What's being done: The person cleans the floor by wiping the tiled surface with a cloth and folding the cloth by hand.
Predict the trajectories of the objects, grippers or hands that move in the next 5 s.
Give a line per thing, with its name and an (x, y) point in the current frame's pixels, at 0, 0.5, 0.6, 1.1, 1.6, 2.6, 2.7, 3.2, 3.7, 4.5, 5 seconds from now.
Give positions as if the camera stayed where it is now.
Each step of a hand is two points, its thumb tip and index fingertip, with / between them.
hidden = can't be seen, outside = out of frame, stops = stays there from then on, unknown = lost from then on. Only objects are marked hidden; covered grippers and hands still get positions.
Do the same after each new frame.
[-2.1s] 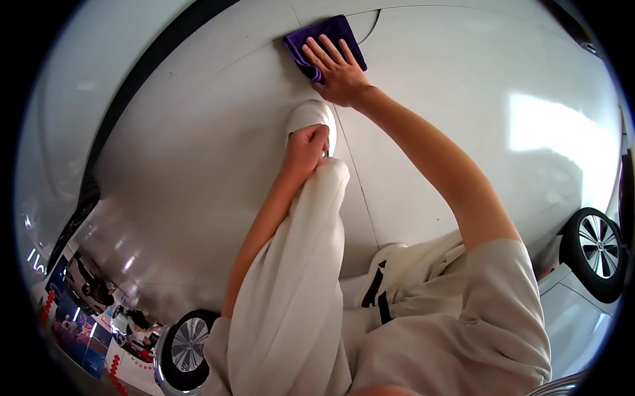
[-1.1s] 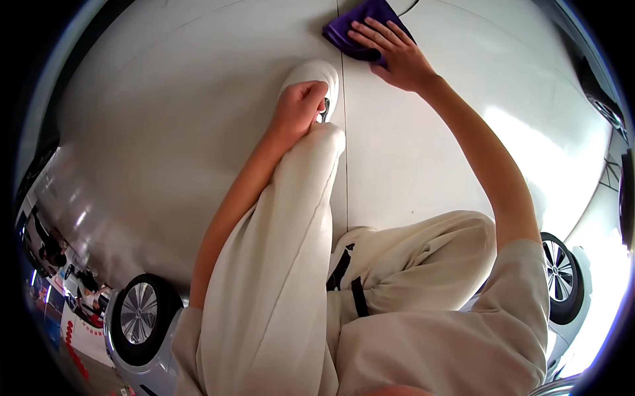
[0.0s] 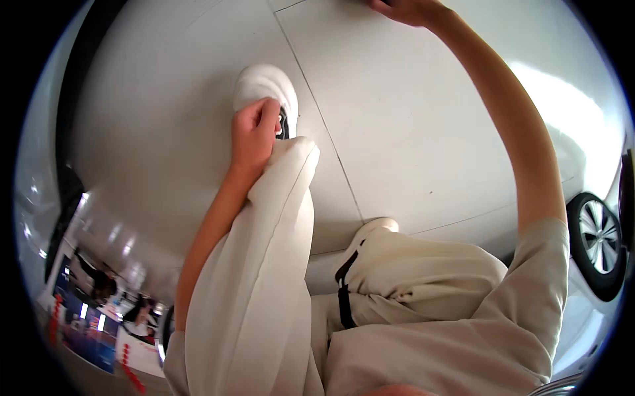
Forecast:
folded purple cloth: hidden outside outside (475, 192) (465, 253) (440, 236) (437, 243) (424, 54) (388, 194) (399, 253) (389, 253)
left hand: (276, 102)/(271, 127) (290, 127)/(276, 138) (294, 146)/(280, 152) (290, 185)/(277, 181) (296, 191)/(280, 186) (298, 181)/(283, 177) (300, 182)/(285, 178) (299, 180)/(284, 176) (300, 177)/(285, 175) (316, 184)/(300, 182) (492, 317)/(485, 312)
right hand: outside outside outside (453, 191)/(481, 188) (472, 257)/(472, 248) (422, 237)/(445, 233) (424, 238)/(442, 238) (378, 53)/(423, 39) (367, 223)/(373, 192) (386, 274)/(390, 250) (375, 254)/(390, 246)

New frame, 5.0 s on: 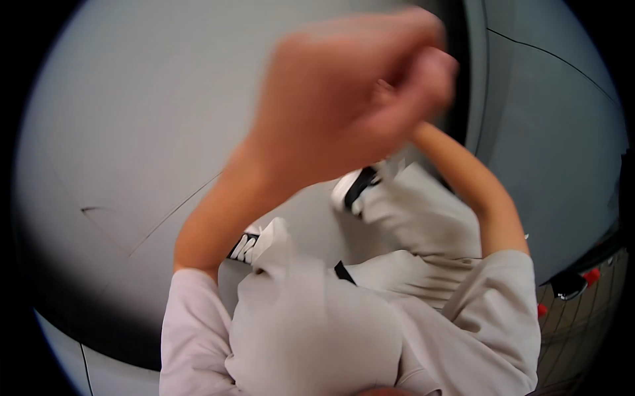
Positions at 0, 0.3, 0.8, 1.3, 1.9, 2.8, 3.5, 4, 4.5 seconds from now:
folded purple cloth: (368, 91) (367, 97) (351, 95) (353, 92) (353, 92) (345, 89) (339, 113) (341, 151) (432, 49)
left hand: (416, 60)/(404, 64) (161, 185)/(179, 186) (249, 230)/(249, 224) (371, 111)/(371, 111) (405, 118)/(405, 125) (333, 123)/(338, 116) (341, 147)/(339, 135) (370, 110)/(367, 99) (411, 122)/(416, 107)
right hand: (364, 109)/(361, 86) (368, 105)/(364, 97) (347, 93)/(351, 94) (400, 67)/(402, 71) (400, 60)/(418, 59) (358, 113)/(351, 106) (330, 145)/(332, 130) (349, 138)/(322, 145) (427, 42)/(426, 41)

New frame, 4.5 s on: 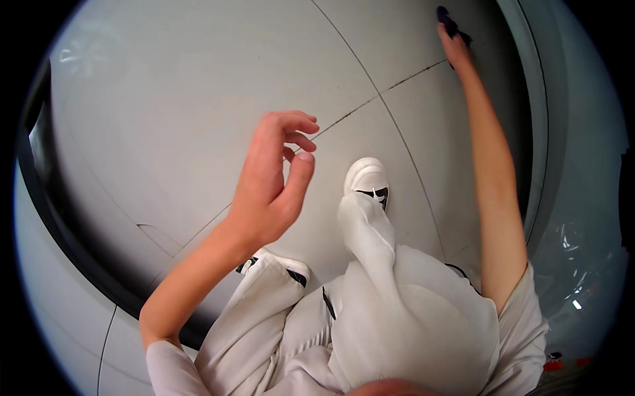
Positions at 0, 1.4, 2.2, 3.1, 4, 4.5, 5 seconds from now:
folded purple cloth: (452, 29) (439, 70) (403, 48) (431, 254) (439, 252) (434, 146) (409, 118)
left hand: (304, 152)/(314, 128) (326, 205)/(340, 187) (335, 167)/(351, 158) (352, 141)/(377, 120) (313, 181)/(329, 154) stops
right hand: (435, 21)/(441, 20) (420, 50)/(436, 49) (382, 64)/(392, 36) (412, 249)/(421, 256) (444, 236)/(448, 247) (407, 131)/(440, 130) (385, 133)/(403, 107)

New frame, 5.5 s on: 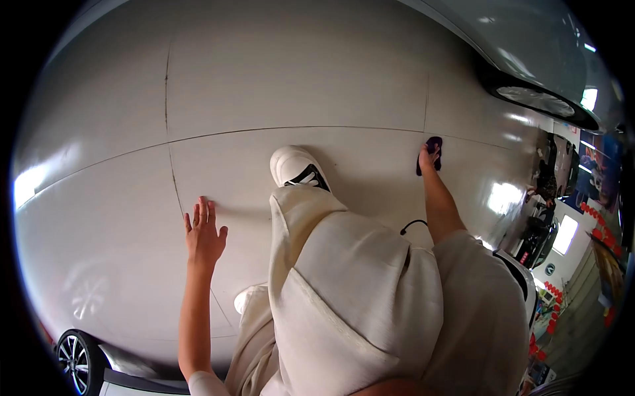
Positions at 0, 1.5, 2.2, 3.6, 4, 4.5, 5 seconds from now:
folded purple cloth: (431, 155) (185, 55) (181, 58) (198, 72) (209, 50) (243, 66) (254, 66)
left hand: (222, 228)/(209, 202) (211, 204)/(209, 199) (227, 203)/(203, 188) (237, 229)/(231, 269) (240, 234)/(233, 271) (242, 232)/(234, 267) (239, 230)/(236, 251)
right hand: (421, 137)/(435, 138) (166, 88)/(163, 56) (179, 87)/(166, 58) (183, 84)/(169, 62) (218, 66)/(202, 57) (237, 96)/(218, 69) (225, 102)/(214, 73)

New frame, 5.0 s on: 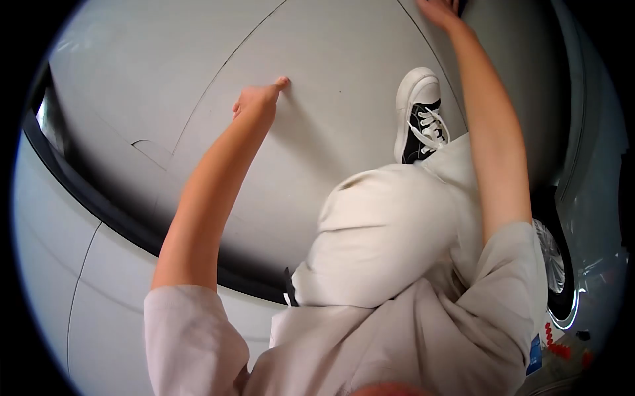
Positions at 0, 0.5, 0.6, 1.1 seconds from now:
folded purple cloth: (460, 6) (428, 8) (426, 7) outside
left hand: (286, 81)/(254, 99) (284, 83)/(232, 109) stops
right hand: outside (398, 19)/outside (397, 20)/outside outside

